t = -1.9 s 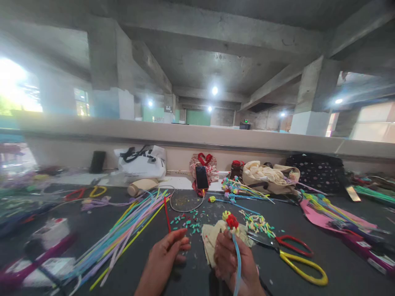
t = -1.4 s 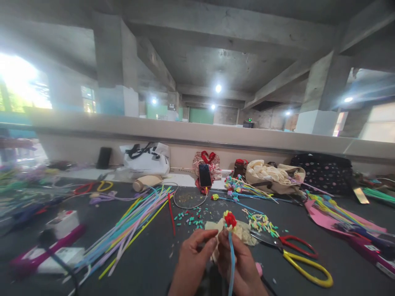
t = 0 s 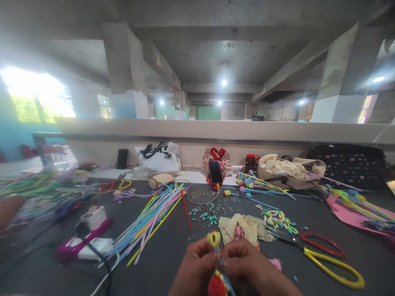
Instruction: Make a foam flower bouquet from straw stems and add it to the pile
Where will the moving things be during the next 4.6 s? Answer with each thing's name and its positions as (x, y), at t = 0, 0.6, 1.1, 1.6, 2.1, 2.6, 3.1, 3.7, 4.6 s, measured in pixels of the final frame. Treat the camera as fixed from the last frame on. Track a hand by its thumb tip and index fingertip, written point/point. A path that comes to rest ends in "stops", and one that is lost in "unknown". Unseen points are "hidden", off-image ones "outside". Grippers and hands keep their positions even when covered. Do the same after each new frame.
red and yellow flower bouquet with blue stems: (220, 263) (226, 270) (224, 266) (221, 248) (217, 234) (223, 245) (232, 258) (220, 263) (220, 251)
left hand: (222, 256)/(222, 258) (232, 262)/(226, 260) (224, 256)/(220, 258) (220, 243)/(217, 246) (219, 228)/(213, 226) (222, 236)/(219, 234) (239, 259)/(231, 248) (228, 259)/(219, 252) (224, 244)/(221, 234)
right hand: (222, 266)/(226, 273) (237, 253)/(235, 262) (237, 251)/(234, 256) (230, 246)/(233, 254) (218, 255)/(217, 271) (253, 239)/(243, 237) (217, 267)/(202, 277) (225, 275)/(222, 280) (222, 255)/(227, 264)

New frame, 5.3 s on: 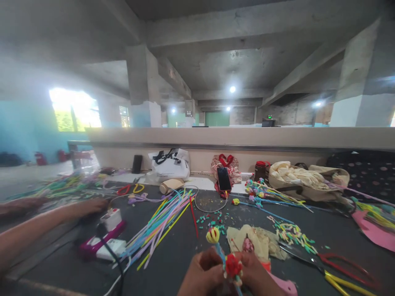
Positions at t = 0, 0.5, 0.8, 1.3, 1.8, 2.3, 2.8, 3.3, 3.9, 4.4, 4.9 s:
red and yellow flower bouquet with blue stems: (225, 260) (225, 251) (225, 250) (222, 252) (222, 248) (223, 252) (215, 250) (219, 251) (221, 248) (225, 249) (230, 258)
left hand: (227, 270)/(226, 266) (226, 256)/(225, 256) (228, 254)/(222, 255) (231, 261)/(228, 261) (227, 254)/(224, 257) (228, 256)/(225, 259) (221, 255)/(215, 259) (225, 256)/(223, 257) (227, 254)/(223, 254) (228, 260)/(224, 267) (233, 287)/(235, 284)
right hand: (225, 277)/(222, 281) (232, 269)/(229, 278) (230, 261)/(234, 274) (232, 259)/(234, 272) (232, 257)/(230, 268) (237, 257)/(236, 265) (221, 277)/(217, 279) (228, 269)/(228, 272) (235, 273)/(226, 270) (237, 272)/(230, 272) (234, 264)/(233, 270)

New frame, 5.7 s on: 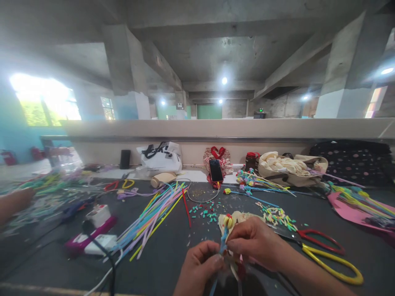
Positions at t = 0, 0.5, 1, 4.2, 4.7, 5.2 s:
red and yellow flower bouquet with blue stems: (224, 245) (225, 257) (226, 261) (212, 251) (215, 245) (219, 240)
left hand: (224, 257)/(223, 258) (222, 263)/(221, 248) (227, 270)/(227, 262) unknown
right hand: (232, 247)/(231, 261) (229, 250)/(230, 257) (221, 257)/(221, 260) (223, 254)/(223, 264) unknown

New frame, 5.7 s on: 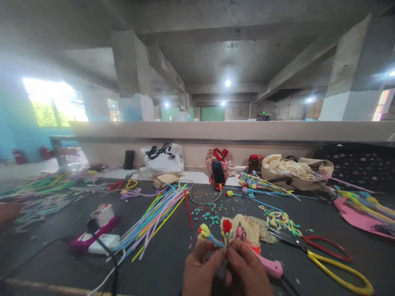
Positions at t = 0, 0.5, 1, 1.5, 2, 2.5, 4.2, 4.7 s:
red and yellow flower bouquet with blue stems: (220, 241) (218, 243) (219, 242) (223, 246) (220, 244) (216, 248) (218, 260) (221, 254)
left hand: (224, 250)/(221, 250) (222, 249)/(216, 250) (225, 252)/(222, 251) (229, 257)/(229, 259) (228, 263)/(226, 261) (226, 258)/(229, 260) unknown
right hand: (227, 249)/(228, 259) (226, 255)/(224, 260) (226, 250)/(228, 264) (229, 268)/(233, 276) (231, 265)/(229, 274) (233, 256)/(228, 281) (235, 278)/(235, 291) (234, 266)/(230, 271)

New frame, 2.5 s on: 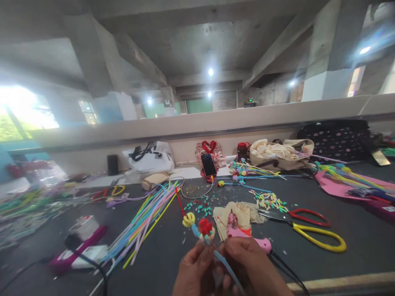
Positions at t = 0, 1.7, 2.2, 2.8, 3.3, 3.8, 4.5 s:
red and yellow flower bouquet with blue stems: (205, 240) (208, 250) (211, 244) (202, 227) (190, 197) (209, 196) (206, 195)
right hand: (222, 244)/(218, 268) (224, 264)/(226, 275) (223, 254)/(220, 259) (228, 239)/(226, 242) (236, 222)/(249, 234) (213, 205)/(214, 214) (221, 207)/(220, 215)

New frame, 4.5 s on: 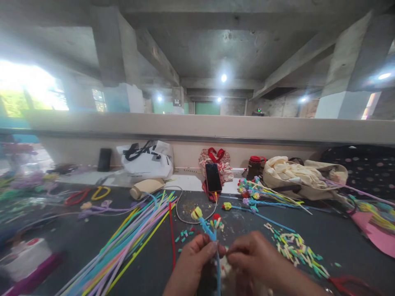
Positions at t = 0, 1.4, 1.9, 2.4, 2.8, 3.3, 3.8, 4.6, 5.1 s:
red and yellow flower bouquet with blue stems: (212, 234) (213, 226) (214, 228) (215, 229) (209, 222) (215, 219) (218, 224) stops
yellow flower on a blue stem: (249, 210) (236, 212) (233, 218) (232, 217) (245, 203) (222, 231) (216, 237) (215, 238) (212, 236)
right hand: (232, 257)/(232, 272) (235, 225)/(231, 213) (229, 240)/(225, 224) (234, 230)/(229, 216) (248, 209)/(244, 214) (228, 232)/(231, 250) (223, 244)/(223, 254) (224, 246)/(229, 266) (225, 247)/(227, 256)

